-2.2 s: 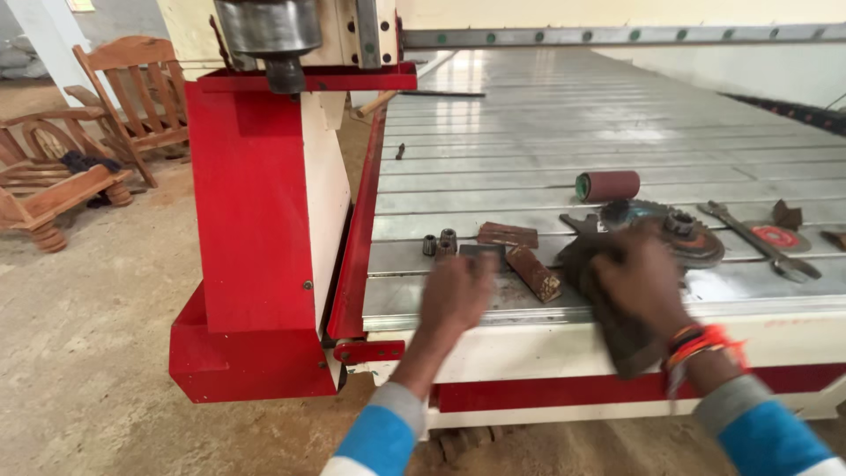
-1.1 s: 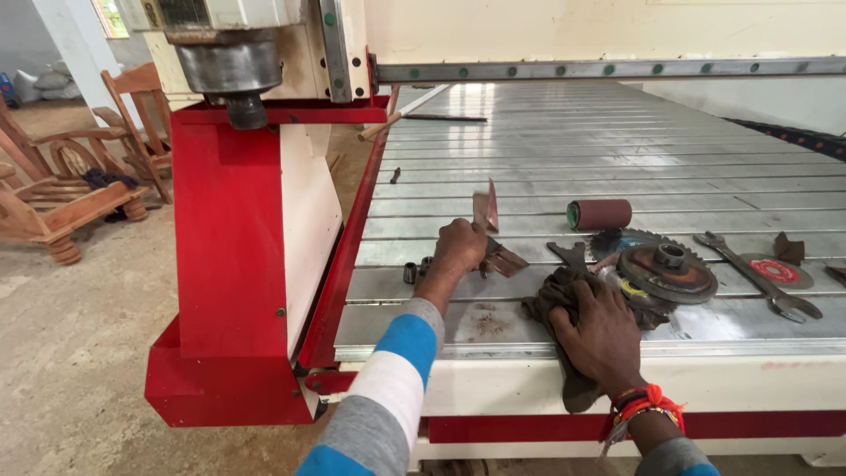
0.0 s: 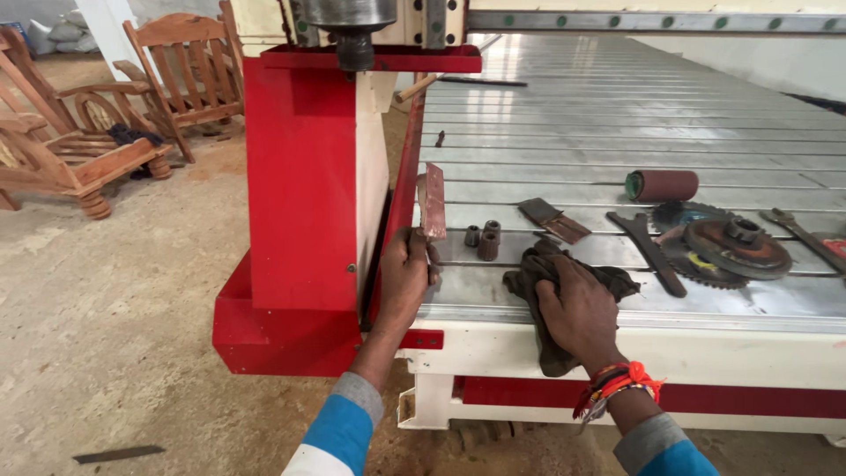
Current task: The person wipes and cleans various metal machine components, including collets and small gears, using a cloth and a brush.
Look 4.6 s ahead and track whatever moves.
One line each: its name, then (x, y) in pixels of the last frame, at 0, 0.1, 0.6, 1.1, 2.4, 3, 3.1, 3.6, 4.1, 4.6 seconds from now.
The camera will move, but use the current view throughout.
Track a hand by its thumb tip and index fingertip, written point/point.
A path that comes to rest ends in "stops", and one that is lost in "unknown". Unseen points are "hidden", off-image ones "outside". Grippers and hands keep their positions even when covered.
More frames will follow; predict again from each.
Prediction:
dark olive cloth: (549, 291) (540, 291) (454, 299) (429, 324) (433, 395) (442, 363) (435, 362) (511, 369) (831, 399) (714, 359)
reddish-brown sandpaper piece: (432, 201) (424, 200) (431, 188) (446, 210) (454, 236) (451, 235) (451, 235) (452, 236) (460, 236) (464, 235)
left hand: (422, 229)/(435, 243) (418, 228)/(431, 241) (412, 213)/(421, 233) (425, 228)/(423, 245) (429, 249)/(432, 268) (427, 249)/(430, 270) (428, 249)/(430, 269) stops
right hand: (546, 282)/(554, 258) (534, 282)/(542, 258) (423, 299)/(420, 273) (434, 346)/(434, 318) (433, 396)/(428, 370) (436, 356)/(440, 332) (421, 365)/(425, 342) (531, 368)/(531, 334) (822, 355)/(837, 362) (681, 339)/(694, 348)

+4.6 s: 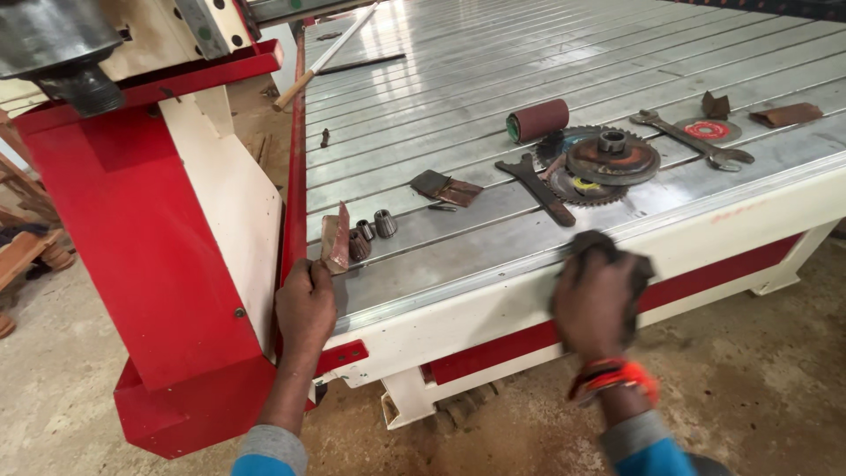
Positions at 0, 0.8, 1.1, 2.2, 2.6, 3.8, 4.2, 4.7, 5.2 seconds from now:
dark olive cloth: (601, 271) (450, 320) (456, 357) (523, 393) (501, 364) (486, 400) (516, 409) (521, 408) (500, 396)
reddish-brown sandpaper piece: (336, 239) (375, 247) (374, 255) stops
steel collet: hidden (390, 286) (395, 298) (420, 357) hidden hidden (480, 385) (491, 392) (484, 384)
left hand: (318, 264)/(324, 283) (381, 275)/(388, 249) (425, 329)/(437, 284) (412, 365)/(424, 312) (491, 371)/(498, 356) (468, 383)/(482, 394) (458, 372)/(483, 378) (466, 377)/(497, 391) (471, 365)/(483, 396)
right hand: (570, 263)/(585, 266) (442, 300)/(433, 277) (441, 272)/(440, 264) (564, 279)/(525, 268) (509, 310)/(495, 315) (497, 315)/(467, 330) (559, 287)/(499, 312) (558, 267)/(517, 317) (533, 272)/(497, 311)

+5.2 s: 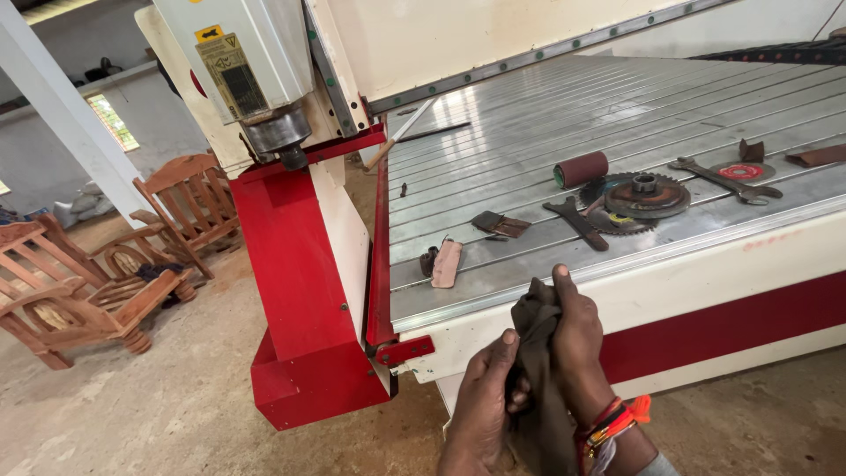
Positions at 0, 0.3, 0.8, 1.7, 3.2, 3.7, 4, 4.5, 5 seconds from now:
dark olive cloth: (539, 370) (543, 361) (560, 359) (436, 353) (374, 293) stops
reddish-brown sandpaper piece: (446, 263) (446, 263) (446, 263) (446, 263) (456, 268) (492, 281) (497, 282) (507, 286) (500, 299)
steel collet: (523, 345) (520, 341) (515, 335) hidden hidden hidden hidden (509, 259) (504, 257)
left hand: (513, 332)/(523, 359) (504, 332)/(523, 334) (504, 336)/(508, 331) (378, 337)/(415, 327) (458, 291)/(439, 275) (471, 304)/(486, 286) (479, 300)/(490, 274) (503, 299)/(504, 277) (506, 313)/(489, 279)
right hand: (561, 269)/(535, 299) (570, 284)/(544, 294) (592, 256)/(574, 267) (436, 379)/(427, 326) (512, 249)/(511, 237) (524, 228)/(522, 231) (515, 238)/(514, 238) (514, 251)/(508, 248) (515, 248)/(503, 247)

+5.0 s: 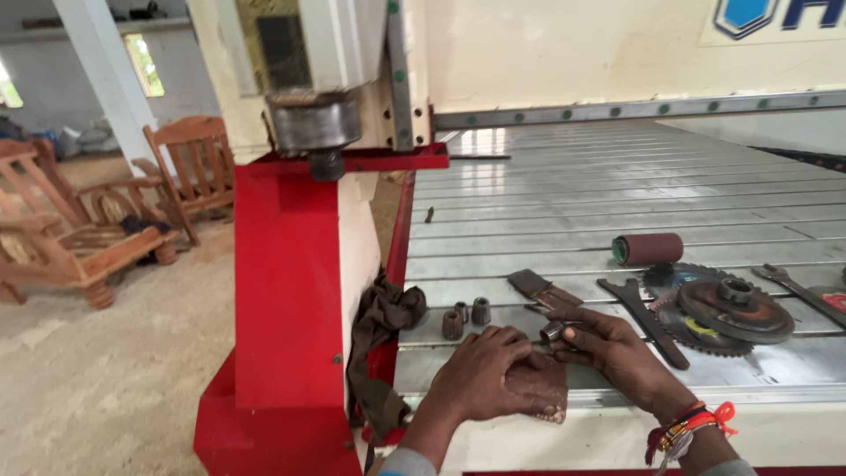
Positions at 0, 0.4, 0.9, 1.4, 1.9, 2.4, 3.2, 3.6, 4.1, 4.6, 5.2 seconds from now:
reddish-brown sandpaper piece: (539, 387) (537, 383) (534, 381) (536, 377) (536, 383) (532, 382) (529, 382) (535, 386) (531, 387) stops
steel collet: (553, 333) (547, 345) (548, 341) (552, 349) (550, 354) (547, 360) (542, 364) (553, 370) (550, 383) (537, 359) (540, 358)
left hand: (547, 413)/(529, 356) (544, 406)/(525, 352) (541, 406)/(523, 355) (541, 397)/(519, 351) (540, 380)/(522, 352) (540, 402)/(514, 355) (539, 405)/(516, 362) (542, 412)/(511, 359) (546, 416)/(513, 356) (541, 412)/(513, 360) (543, 409)/(514, 358)
right hand: (571, 327)/(553, 318) (558, 351)/(542, 331) (562, 336)/(544, 326) (547, 349)/(555, 343) (554, 367)/(546, 345) (553, 375)/(540, 343) (556, 383)/(545, 350) (549, 377)/(544, 350) (534, 379)/(541, 363) (533, 369)/(540, 359) (540, 373)/(545, 351)

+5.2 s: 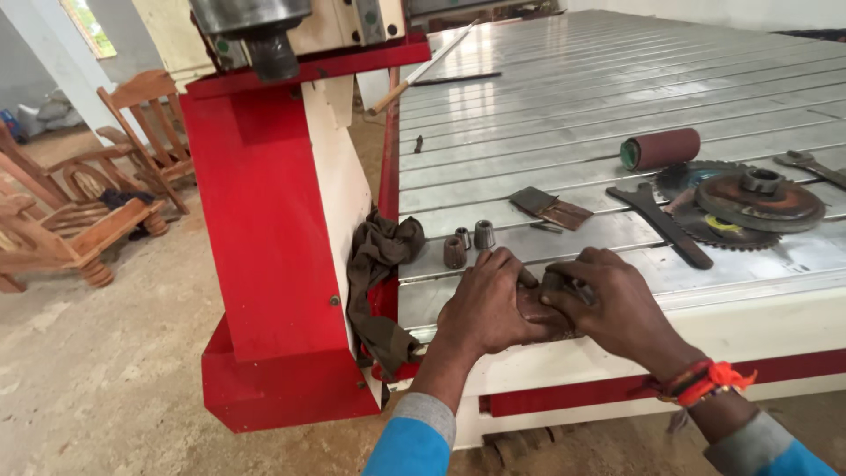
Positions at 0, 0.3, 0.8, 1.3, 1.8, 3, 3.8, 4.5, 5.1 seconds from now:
steel collet: (555, 284) (556, 282) (568, 304) (548, 285) (562, 289) (561, 278) (563, 304) (560, 283) (560, 287)
left hand: (563, 338)/(526, 289) (565, 338)/(527, 288) (559, 336)/(526, 284) (559, 336)/(522, 287) (554, 333)/(524, 287) (564, 341)/(519, 286) (548, 328)/(524, 273) (558, 332)/(523, 286) (547, 329)/(521, 285)

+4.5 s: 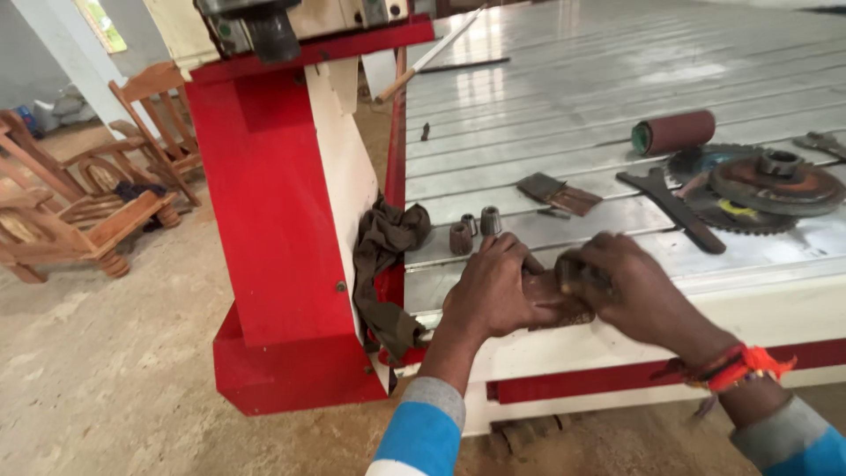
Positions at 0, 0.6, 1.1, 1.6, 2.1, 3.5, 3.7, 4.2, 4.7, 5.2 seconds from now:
steel collet: (568, 272) (569, 277) (576, 282) (569, 296) (572, 273) (566, 272) (573, 289) (566, 295) (573, 275) (579, 279)

